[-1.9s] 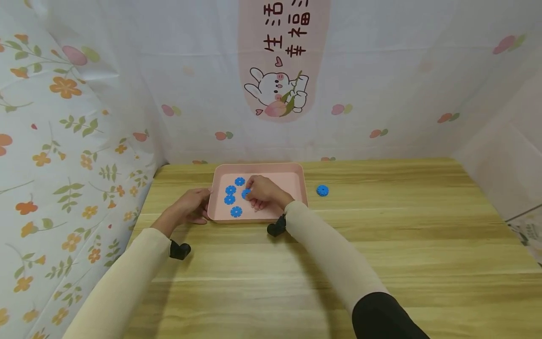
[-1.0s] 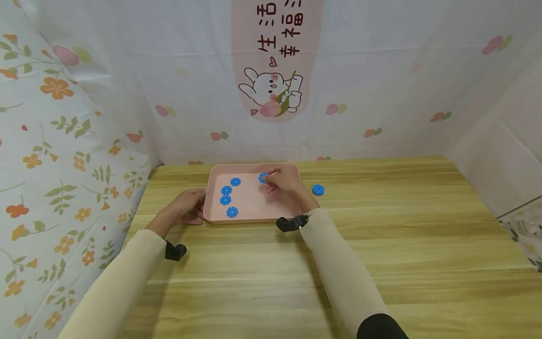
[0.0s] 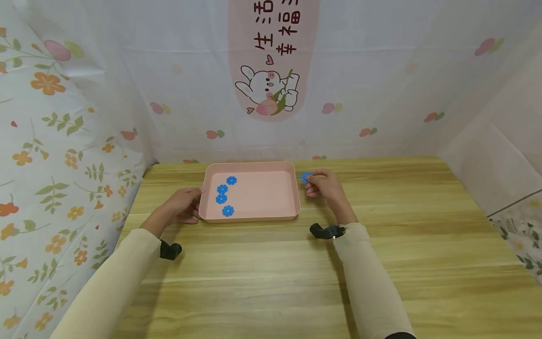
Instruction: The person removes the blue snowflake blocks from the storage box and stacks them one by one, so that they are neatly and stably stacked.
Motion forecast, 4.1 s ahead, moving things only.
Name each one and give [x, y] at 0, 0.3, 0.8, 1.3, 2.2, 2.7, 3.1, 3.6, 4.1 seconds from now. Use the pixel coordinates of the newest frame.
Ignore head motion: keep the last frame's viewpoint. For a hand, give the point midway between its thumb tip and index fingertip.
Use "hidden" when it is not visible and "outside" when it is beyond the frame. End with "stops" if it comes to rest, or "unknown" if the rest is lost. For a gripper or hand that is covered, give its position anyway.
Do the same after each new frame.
blue snowflake block: [307, 178] [314, 183] [313, 188] stops
right hand: [311, 175] [318, 180] [320, 183] [315, 168] [260, 176] [237, 193] [229, 204] [229, 210] [235, 208]

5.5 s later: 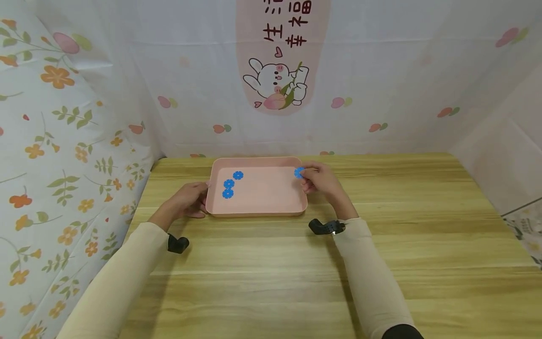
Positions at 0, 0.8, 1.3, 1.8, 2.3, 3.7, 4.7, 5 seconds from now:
blue snowflake block: [300, 172] [321, 181] stops
blue snowflake block: [238, 175] [238, 175] [238, 175] [238, 175] [238, 175] [238, 175] [245, 180] [255, 179]
right hand: [302, 170] [327, 178] [327, 178] [321, 165] [278, 153] [241, 173] [248, 187] [255, 182]

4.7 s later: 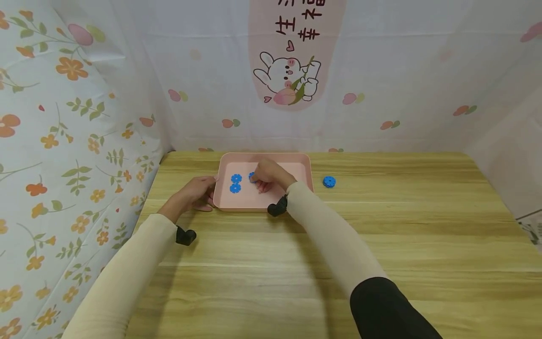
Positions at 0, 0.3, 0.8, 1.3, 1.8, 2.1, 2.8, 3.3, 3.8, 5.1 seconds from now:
blue snowflake block: [253, 176] [263, 176] [283, 177] [309, 170] [329, 173] [330, 177] stops
right hand: [256, 183] [263, 179] [284, 176] [310, 168] [331, 168] [333, 173] [334, 175] [324, 152] [293, 153] [243, 175]

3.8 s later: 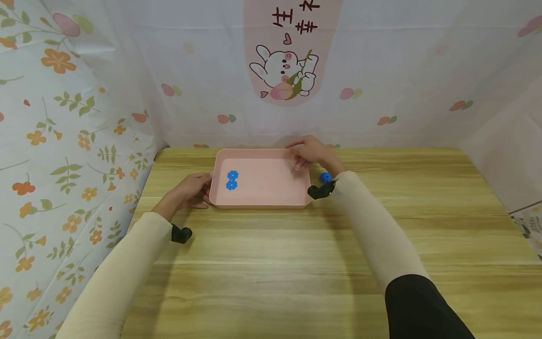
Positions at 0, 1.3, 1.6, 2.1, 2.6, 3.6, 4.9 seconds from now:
blue snowflake block: [233, 175] [233, 175] [233, 175] [239, 182] [246, 176] [287, 170] [327, 176]
right hand: [290, 149] [239, 172] [237, 173] [241, 181] [252, 181] [288, 168] [333, 173]

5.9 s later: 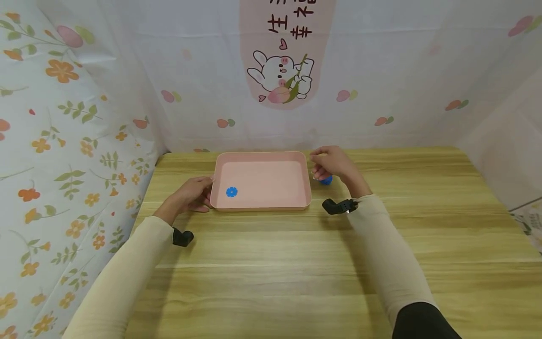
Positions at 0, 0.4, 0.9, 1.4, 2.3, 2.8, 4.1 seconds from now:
blue snowflake block: [231, 192] [231, 192] [231, 192] [231, 192] [234, 192] [239, 185] [316, 167]
right hand: [313, 156] [285, 159] [256, 173] [238, 186] [237, 194] [244, 189] [320, 165]

